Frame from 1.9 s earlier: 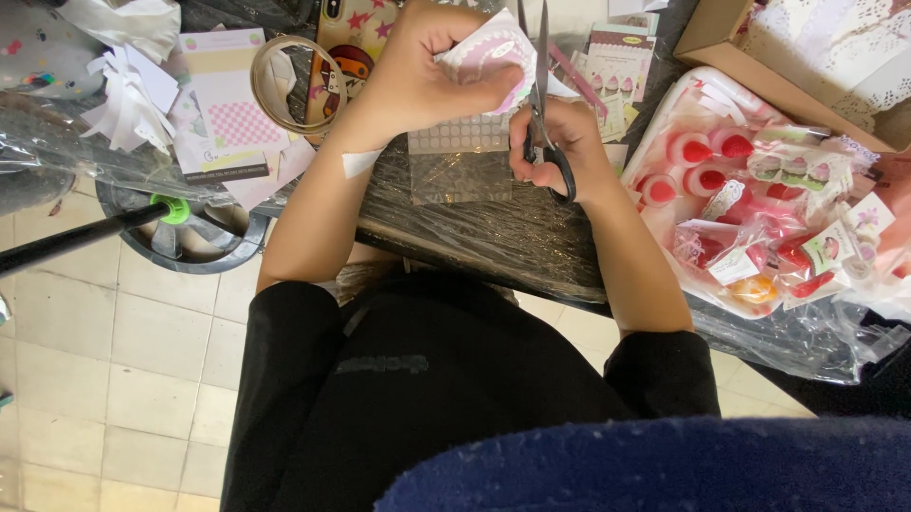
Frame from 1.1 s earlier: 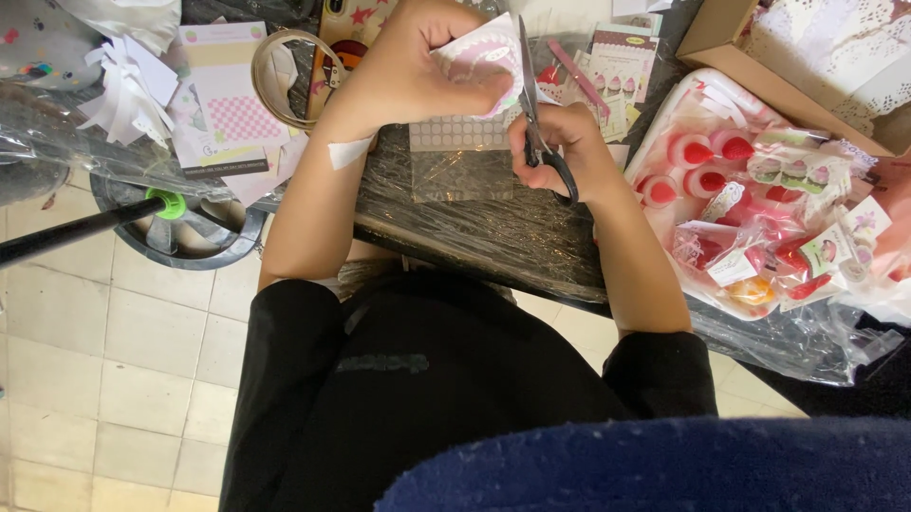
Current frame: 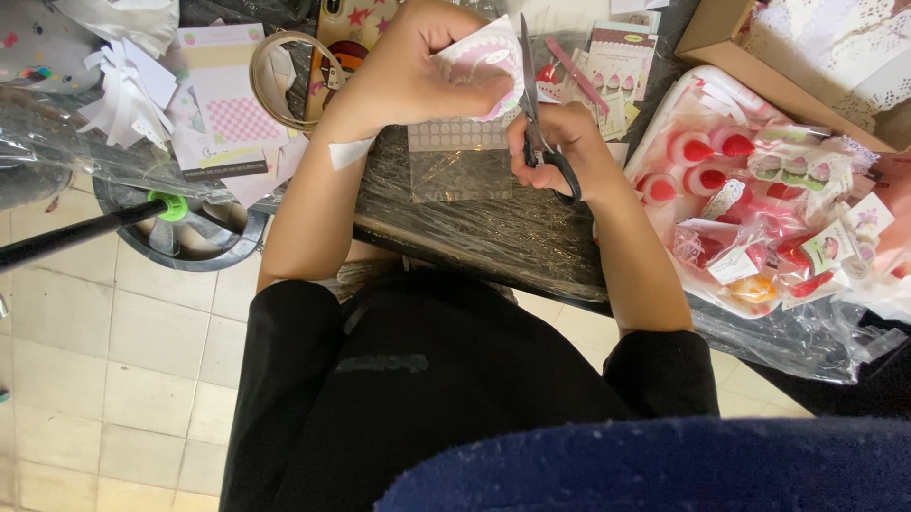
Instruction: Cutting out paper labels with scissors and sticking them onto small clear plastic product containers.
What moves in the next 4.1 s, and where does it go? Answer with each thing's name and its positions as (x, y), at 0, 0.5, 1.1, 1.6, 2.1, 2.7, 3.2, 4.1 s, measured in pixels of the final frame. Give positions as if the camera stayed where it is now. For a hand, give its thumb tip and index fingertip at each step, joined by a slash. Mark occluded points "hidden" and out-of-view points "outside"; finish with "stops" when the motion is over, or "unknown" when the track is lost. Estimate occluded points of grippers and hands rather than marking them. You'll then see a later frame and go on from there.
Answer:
pink cake paper label: (485, 67) (497, 65) (487, 70) (490, 76) (491, 76) (492, 77) (489, 77) (499, 83)
left hand: (503, 91)/(490, 86) (514, 84)/(510, 81) (508, 91)/(495, 92) (507, 97)/(491, 101) (507, 98)/(491, 99) (508, 96)/(494, 96) (511, 88)/(499, 92) (520, 93)/(511, 101)

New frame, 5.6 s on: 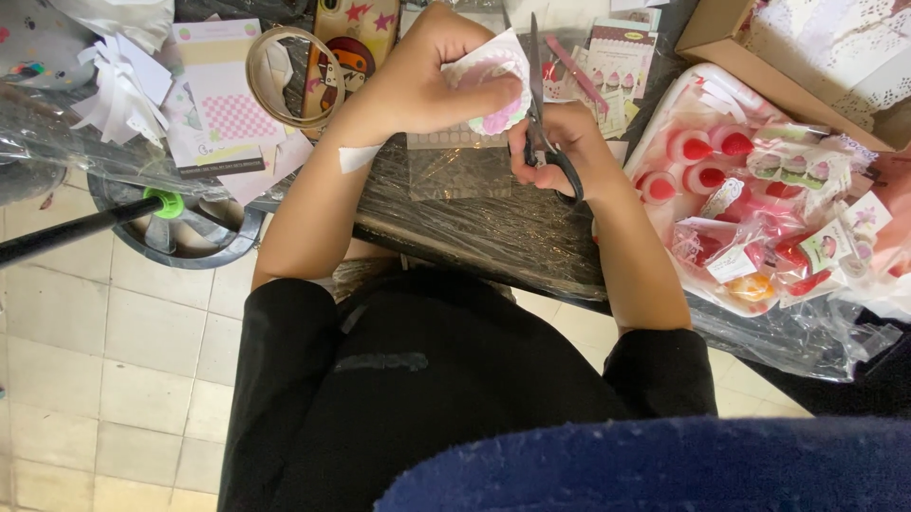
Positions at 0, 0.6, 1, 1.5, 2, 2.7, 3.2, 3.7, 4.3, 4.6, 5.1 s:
black-handled scissors: (535, 111) (539, 105) (542, 104) (545, 102) (550, 97) (554, 97) (551, 98) (552, 91) (650, 80) (613, 102) (609, 49)
pink cake paper label: (491, 81) (497, 80) (501, 80) (508, 83) (518, 82) (520, 83) (515, 85) (514, 70) (502, 32) stops
white paper offcut: hidden hidden hidden hidden (578, 82) (580, 78) (577, 80) (545, 85) (508, 91) stops
left hand: (513, 91)/(505, 98) (520, 89)/(510, 96) (521, 88)/(510, 96) (528, 92)/(515, 102) (539, 87)/(531, 102) (540, 84)/(532, 100) (539, 89)/(533, 104) (533, 69)/(527, 88) (516, 28)/(527, 7) (496, 2)/outside outside
right hand: (543, 183)/(520, 153) (543, 180)/(519, 153) (544, 182)/(520, 148) (552, 182)/(519, 147) (555, 175)/(518, 139) (553, 170)/(517, 140) (550, 175)/(516, 143) (539, 159)/(519, 125) (575, 116)/(605, 68) (553, 147)/(561, 119) (526, 81)/(555, 52)

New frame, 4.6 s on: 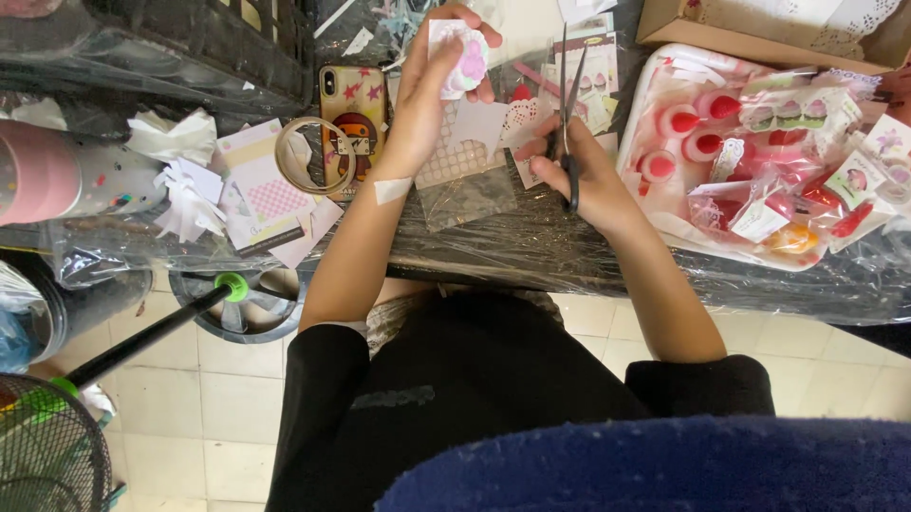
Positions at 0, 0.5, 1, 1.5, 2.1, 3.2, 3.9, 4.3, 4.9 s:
black-handled scissors: (567, 117) (563, 64) (601, 27) (612, 30) (586, 64) (649, 72) stops
pink cake paper label: (460, 60) (467, 60) (487, 79) (481, 58) (487, 62) (533, 70) (475, 99) (479, 98) (484, 97)
clear plastic bag with white doily: (522, 115) (522, 115) (522, 115) (522, 115) (522, 115) (496, 80) (498, 69) stops
red strawberry-shaped container: (520, 95) hidden hidden hidden hidden (484, 64) (486, 70) (488, 67) (493, 68)
left hand: (453, 42)/(472, 22) (446, 34)/(482, 19) (474, 62)/(477, 46) (457, 58)/(450, 47) (463, 61)/(455, 50) (467, 81)/(464, 36) (456, 67)/(461, 55) (468, 92)/(466, 53) (472, 103)/(482, 29)
right hand: (532, 161)/(539, 134) (498, 105)/(521, 75) (511, 83)/(544, 61) (571, 100)/(612, 51) (554, 92)/(560, 64) (560, 74)/(566, 64) (498, 103)/(508, 93) (499, 98)/(511, 92) (502, 97)/(528, 64)

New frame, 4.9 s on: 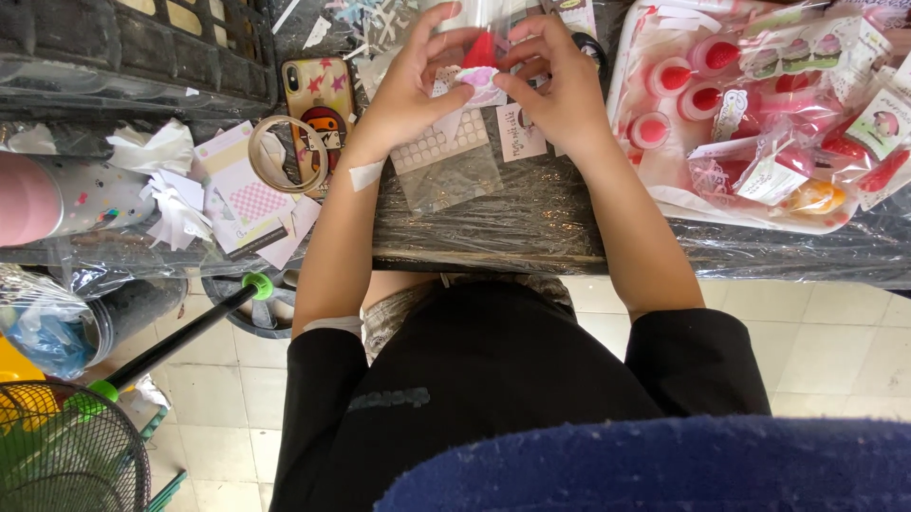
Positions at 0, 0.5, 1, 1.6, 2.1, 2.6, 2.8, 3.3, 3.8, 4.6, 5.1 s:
pink cake paper label: (480, 85) (476, 84) (477, 77) (473, 79) (471, 83) (469, 85) (461, 132) (454, 137) (455, 126) (450, 127) (441, 104)
clear plastic bag with white doily: (477, 55) (476, 57) (475, 51) (476, 52) (476, 53) (473, 58) (478, 102) (475, 111) (473, 111) (468, 113) (455, 81)
red strawberry-shaped container: (481, 53) (478, 53) (477, 46) (476, 46) (477, 51) (473, 56) (476, 106) (473, 117) (472, 115) (469, 114) (498, 73)
small square logo card: (521, 131) (521, 131) (521, 131) (521, 131) (521, 131) (521, 131) (491, 162) (472, 153) stops
left hand: (470, 94)/(461, 15) (468, 86)/(475, 32) (466, 80)/(474, 26) (465, 83)/(470, 23) (463, 86)/(474, 26) (462, 88)/(472, 25) (459, 129)/(489, 69) (452, 135)/(482, 80) (452, 125)/(479, 74) (446, 128)/(471, 75) (437, 102)/(458, 68)
right hand: (499, 79)/(518, 36) (496, 83)/(511, 38) (496, 75)/(514, 29) (496, 77)/(514, 32) (493, 83)/(512, 35) (513, 52)/outside (533, 56)/(516, 62) (519, 111)/(515, 107) (518, 104)/(514, 96) (492, 122)/(487, 107) (533, 57)/(534, 51)

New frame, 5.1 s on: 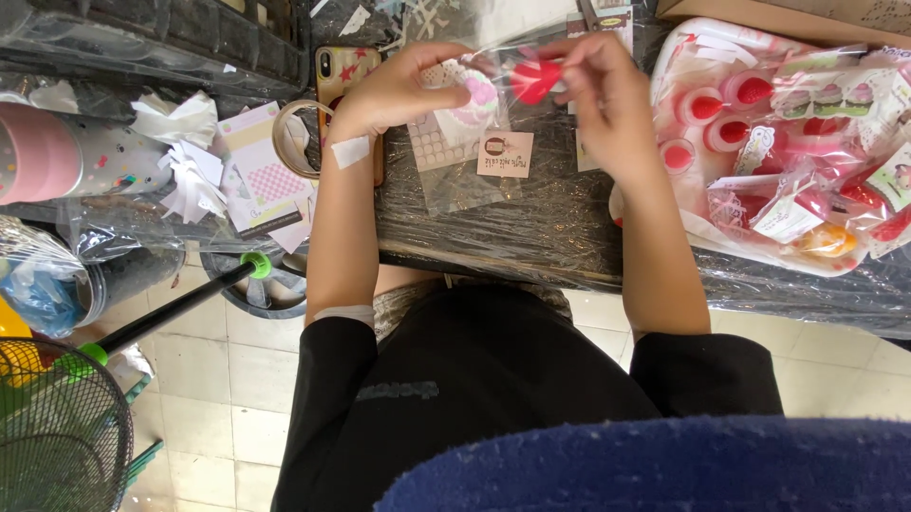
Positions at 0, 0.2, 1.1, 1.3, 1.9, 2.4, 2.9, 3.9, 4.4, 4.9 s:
pink cake paper label: (470, 104) (463, 89) (510, 64) (509, 66) (510, 71) (510, 71) (513, 70) (514, 79) (508, 71) (504, 61)
clear plastic bag with white doily: (485, 82) (486, 78) (518, 44) (518, 46) (517, 50) (514, 52) (514, 53) (516, 58) (512, 54) (501, 49)
red strawberry-shaped container: (534, 78) (580, 60) (548, 109) stops
left hand: (466, 101)/(490, 70) (461, 82)/(477, 51) (492, 71)/(501, 45) (489, 69)/(497, 54) (493, 83)/(502, 58) (491, 81)/(496, 59) (494, 81)/(499, 56) (496, 83)/(499, 71) (488, 76)/(488, 63) (485, 68)/(489, 49)
right hand: (568, 66)/(569, 60) (614, 38)/(614, 31) (537, 78)/(563, 44) (535, 82)/(567, 43) (531, 89)/(568, 46) (540, 80)/(564, 53) (542, 79)/(564, 53) (539, 82)/(562, 69) (558, 67)/(576, 55) (543, 82)/(547, 70)

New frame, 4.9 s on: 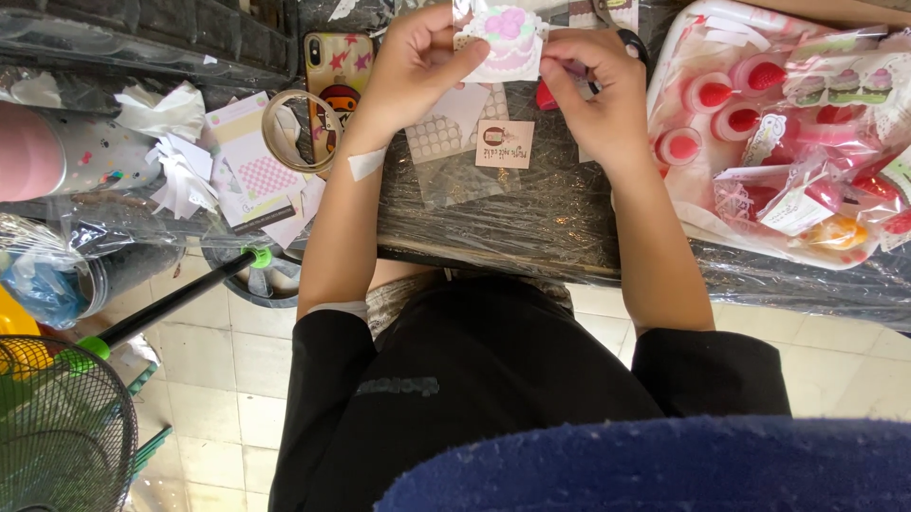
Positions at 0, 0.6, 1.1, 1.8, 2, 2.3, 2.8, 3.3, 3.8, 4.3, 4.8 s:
pink cake paper label: (504, 41) (504, 43) (510, 49) (510, 53) (510, 53) (508, 54) (507, 51) (507, 50) (470, 19) (459, 10) (460, 68)
clear plastic bag with white doily: (501, 28) (502, 29) (511, 34) (514, 38) (514, 39) (515, 40) (516, 40) (515, 39) (524, 39) (506, 45) (475, 86)
left hand: (484, 49)/(488, 29) (483, 50)/(482, 26) (489, 55)/(491, 31) (477, 40)/(489, 38) (480, 45)/(493, 38) (483, 51)/(490, 38) (483, 46)/(490, 35) (483, 49)/(491, 34) (442, 7)/(445, 10) (430, 1)/outside (444, 56)/(439, 49)
right hand: (545, 64)/(549, 52) (542, 67)/(552, 63) (539, 66)/(577, 36) (538, 69)/(558, 50) (539, 69)/(555, 51) (537, 69)/(558, 50) (547, 59)/(556, 51) (547, 59)/(556, 48) (563, 44)/(572, 37) (539, 62)/(548, 40) (524, 92)/(535, 33)

